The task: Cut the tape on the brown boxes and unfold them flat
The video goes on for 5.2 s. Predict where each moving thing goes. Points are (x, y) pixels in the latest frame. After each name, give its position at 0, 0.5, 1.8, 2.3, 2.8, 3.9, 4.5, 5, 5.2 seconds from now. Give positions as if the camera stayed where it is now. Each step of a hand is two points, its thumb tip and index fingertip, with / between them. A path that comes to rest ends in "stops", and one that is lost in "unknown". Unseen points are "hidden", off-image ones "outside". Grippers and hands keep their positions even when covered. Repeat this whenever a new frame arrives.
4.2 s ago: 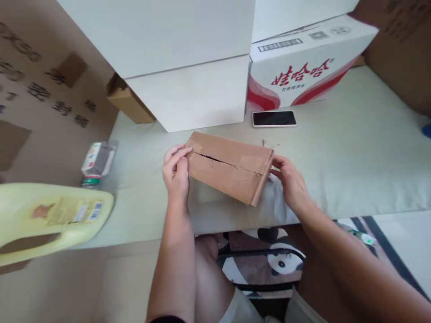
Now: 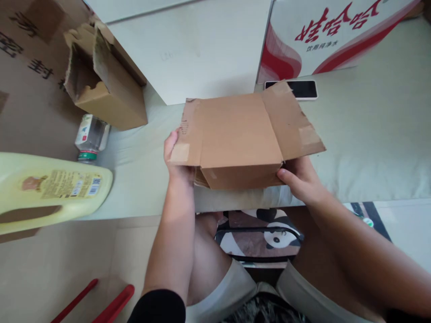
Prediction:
brown cardboard box: (241, 139) (242, 132) (243, 140) (236, 149) (221, 125) (405, 43) stops
left hand: (169, 128)/(190, 129) (175, 130)/(192, 134) (187, 136)/(191, 140) unknown
right hand: (275, 170)/(272, 148) (272, 157)/(281, 148) (298, 142)/(292, 153) (303, 143)/(285, 147) (278, 156)/(284, 167) outside (253, 122)/(259, 119) (107, 120)/(90, 104) (111, 112)/(104, 91)

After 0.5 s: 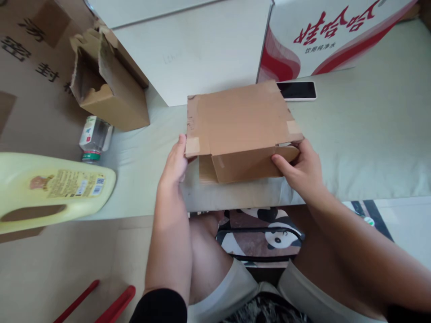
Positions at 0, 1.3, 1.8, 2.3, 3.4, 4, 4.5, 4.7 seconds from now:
brown cardboard box: (242, 132) (243, 140) (236, 149) (222, 126) (401, 44) stops
left hand: (178, 130)/(193, 134) (189, 136)/(193, 140) unknown
right hand: (273, 156)/(281, 147) (298, 140)/(292, 152) (302, 141)/(285, 146) (278, 155)/(284, 165) outside (253, 122)/(259, 119) (111, 121)/(95, 105) (115, 114)/(108, 93)

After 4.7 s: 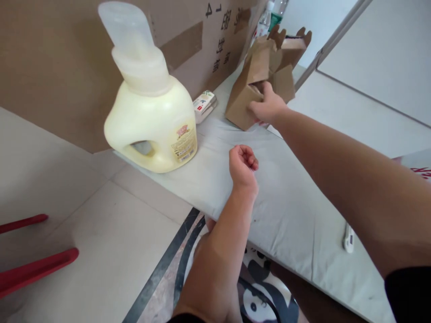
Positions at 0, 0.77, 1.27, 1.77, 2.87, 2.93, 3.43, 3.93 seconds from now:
brown cardboard box: (257, 85) (329, 201) (340, 199) (348, 221) (379, 199) (367, 193) (342, 215) (324, 216)
white utility knife: (348, 238) (348, 238) (348, 238) (348, 238) (348, 238) (348, 238) (348, 238) (358, 222)
left hand: (236, 148)/(248, 155) (281, 150)/(284, 139) (374, 178)/(348, 167) (370, 195)/(346, 171) unknown
right hand: (249, 108)/(254, 90) (353, 258)/(345, 235) (372, 262)/(369, 243) outside/(413, 251) (400, 283)/(404, 244) (408, 282)/(413, 247) (422, 276)/(390, 252) (349, 241)/(341, 235)

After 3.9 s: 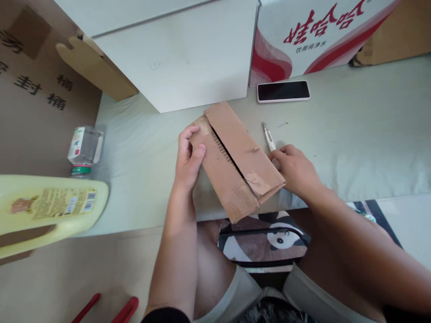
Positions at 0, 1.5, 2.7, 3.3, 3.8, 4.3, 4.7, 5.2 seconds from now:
brown cardboard box: (236, 161) (242, 146) (244, 146) (244, 147) (221, 148) (246, 134) (234, 137) (244, 150)
white utility knife: (270, 141) (354, 189) (351, 200) (368, 189) (291, 143) hidden hidden hidden
left hand: (201, 150)/(197, 130) (214, 138)/(205, 125) (213, 139)/(206, 125) (211, 138)/(203, 125) (177, 133)/(178, 129) (182, 133)/(193, 139) (168, 138)/(192, 138) (193, 145)/(195, 144)
right hand: (269, 165)/(268, 162) (330, 188)/(331, 180) (345, 196)/(330, 196) (387, 186)/(369, 184) (286, 166)/(283, 159) (282, 167)/(275, 147) (261, 171)/(263, 155) (298, 142)/(290, 143)

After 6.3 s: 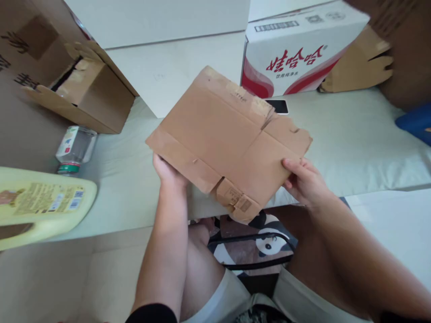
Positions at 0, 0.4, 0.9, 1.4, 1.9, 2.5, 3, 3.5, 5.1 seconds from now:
brown cardboard box: (228, 144) (304, 100) (350, 74) stops
brown cardboard box: (86, 94) (86, 94) (86, 94) (86, 94) (86, 94) (121, 99) (209, 153) (240, 163) (271, 183)
left hand: (156, 139)/(174, 135) (152, 146)/(164, 151) (151, 142)/(165, 153) (133, 154)/(140, 163) (102, 168)/(107, 188) (96, 178)/(101, 187) (124, 143)/(134, 127) (160, 126)/(193, 138) (256, 257)/(250, 220)

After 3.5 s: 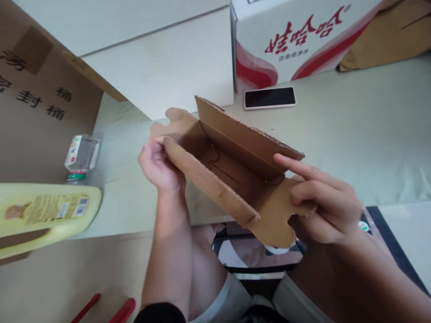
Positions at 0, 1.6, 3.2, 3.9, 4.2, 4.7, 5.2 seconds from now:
brown cardboard box: (232, 170) (269, 201) (200, 204) (235, 218) (235, 218) (237, 206) (240, 197)
white utility knife: (260, 164) (260, 164) (260, 164) (260, 164) (260, 164) (263, 165) (366, 296)
left hand: (135, 140)/(173, 149) (224, 307)/(231, 248) unknown

